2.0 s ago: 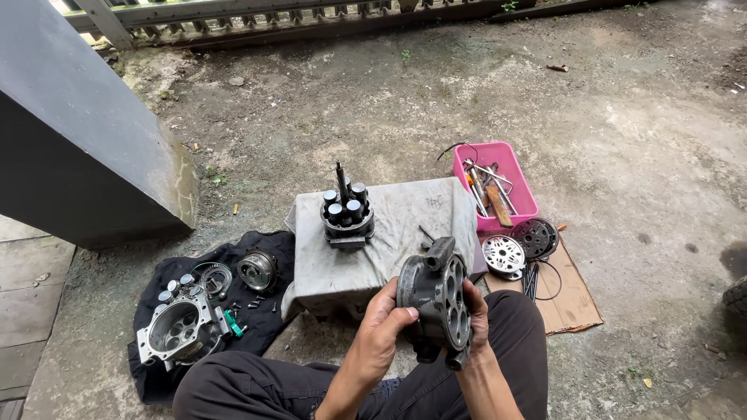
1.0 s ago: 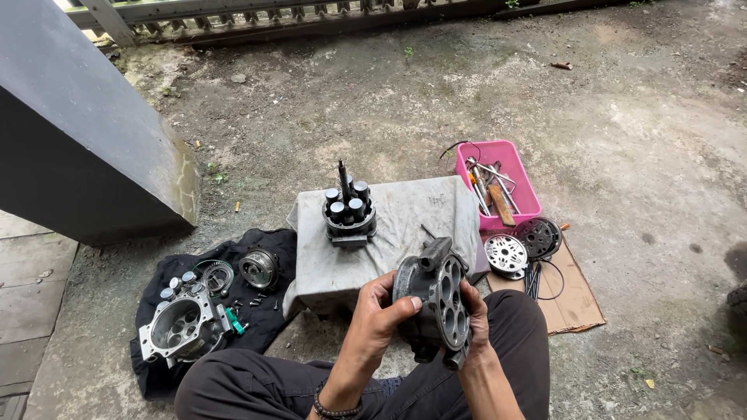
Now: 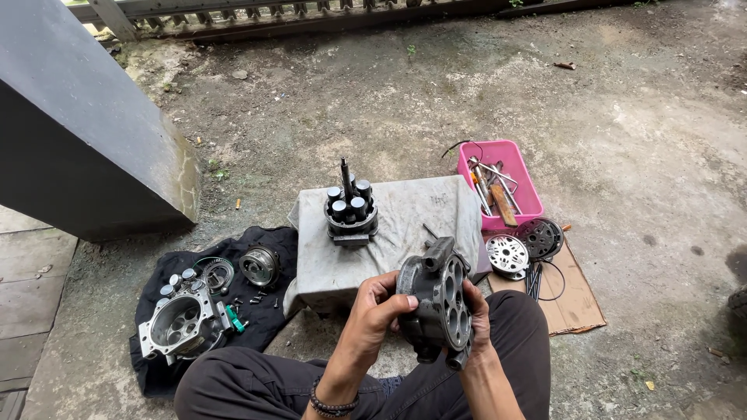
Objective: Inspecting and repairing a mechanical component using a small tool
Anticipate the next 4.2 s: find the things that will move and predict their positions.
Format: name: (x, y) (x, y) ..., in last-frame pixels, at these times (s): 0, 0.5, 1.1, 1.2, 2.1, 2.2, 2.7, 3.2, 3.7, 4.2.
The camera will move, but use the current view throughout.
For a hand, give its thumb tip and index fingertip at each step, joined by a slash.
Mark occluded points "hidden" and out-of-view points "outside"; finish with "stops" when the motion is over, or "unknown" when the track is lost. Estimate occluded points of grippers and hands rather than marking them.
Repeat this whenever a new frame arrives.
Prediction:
dark metal cylinder block with bores: (435, 300) (435, 300) (436, 303) (437, 303) (438, 302) (439, 302) (438, 303) (436, 303) (431, 293) (423, 273)
left hand: (411, 300)/(419, 296) (409, 302)/(418, 296) (407, 300)/(414, 300) (407, 300)/(414, 300) (405, 296)/(407, 274) (406, 295)/(406, 273) (406, 303)/(412, 275) (413, 290)/(419, 281) (407, 277)/(422, 278) (410, 276)/(422, 283)
right hand: (465, 285)/(442, 277) (465, 287)/(438, 276) (467, 290)/(444, 281) (467, 291)/(445, 282) (468, 294)/(451, 288) (467, 293)/(449, 285) (467, 293)/(449, 282) (465, 293)/(448, 285) (456, 281)/(439, 274) (427, 306)/(439, 241)

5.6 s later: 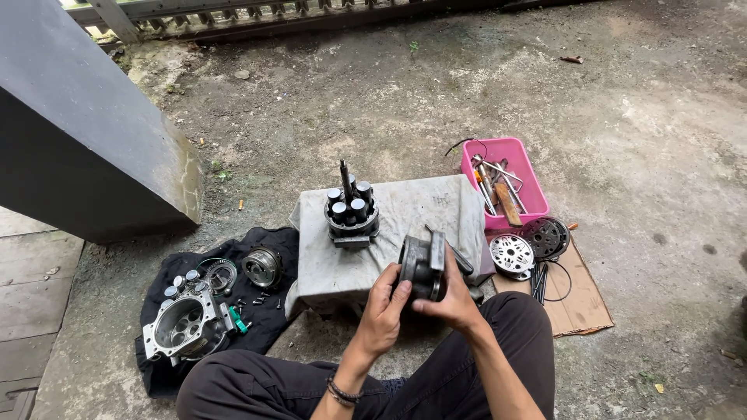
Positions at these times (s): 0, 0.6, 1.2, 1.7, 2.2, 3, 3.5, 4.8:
dark metal cylinder block with bores: (424, 267) (415, 249) stops
left hand: (412, 282)/(425, 279) (365, 280)/(370, 267) (372, 275)/(376, 273) (414, 263)/(413, 257) (419, 278)/(415, 266) (423, 277)/(415, 264) (413, 251)/(412, 249) (408, 240)/(414, 254)
right hand: (416, 306)/(436, 236) (425, 249)/(419, 221) (427, 243)/(413, 230) (422, 237)/(412, 230) (423, 232)/(410, 233) (439, 229)/(414, 233) (432, 237)/(419, 223) (428, 260)/(427, 224)

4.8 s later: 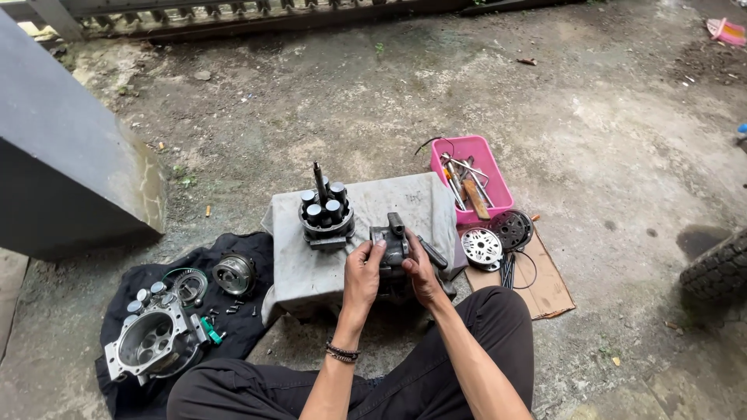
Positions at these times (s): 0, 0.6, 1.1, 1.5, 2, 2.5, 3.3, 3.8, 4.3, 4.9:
left hand: (385, 242)/(391, 255) (394, 238)/(392, 264) (395, 238)/(392, 258) (394, 241)/(390, 261) (394, 236)/(389, 260) (397, 238)/(393, 255) (402, 244)/(399, 259) (393, 255)/(392, 265) (380, 243)/(392, 261) (390, 254)/(392, 268)

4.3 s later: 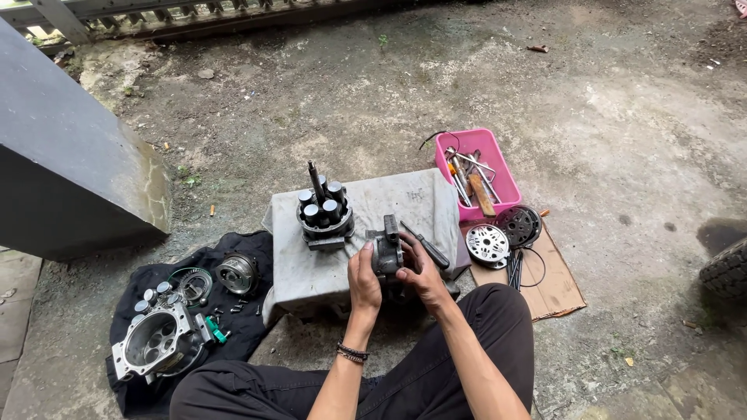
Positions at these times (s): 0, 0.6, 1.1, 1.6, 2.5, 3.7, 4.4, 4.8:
black-handled screwdriver: (430, 249) (430, 249) (430, 249) (430, 249) (430, 249) (433, 232) (435, 233) (438, 224)
left hand: (375, 242)/(389, 261) (386, 254)/(388, 268) (350, 260)/(359, 255) (362, 248)/(365, 253) (390, 240)/(389, 253) (404, 236)/(397, 247) stops
right hand: (395, 271)/(396, 231) (395, 273)/(396, 232) (395, 274)/(396, 231) (393, 275)/(395, 231) (421, 242)/(427, 226) (431, 233)/(435, 233) (435, 235)/(439, 233) (440, 228)/(438, 224)

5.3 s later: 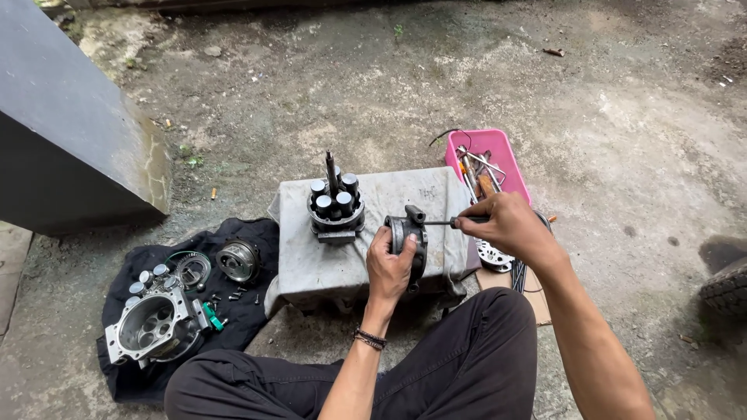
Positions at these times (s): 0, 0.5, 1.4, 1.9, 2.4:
black-handled screwdriver: (459, 222) (456, 224) (449, 235) (435, 237) (436, 238)
right hand: (466, 228)/(459, 222) (457, 230)/(456, 224) (448, 242)/(450, 234) (439, 254)/(438, 235) (437, 247)/(446, 242)

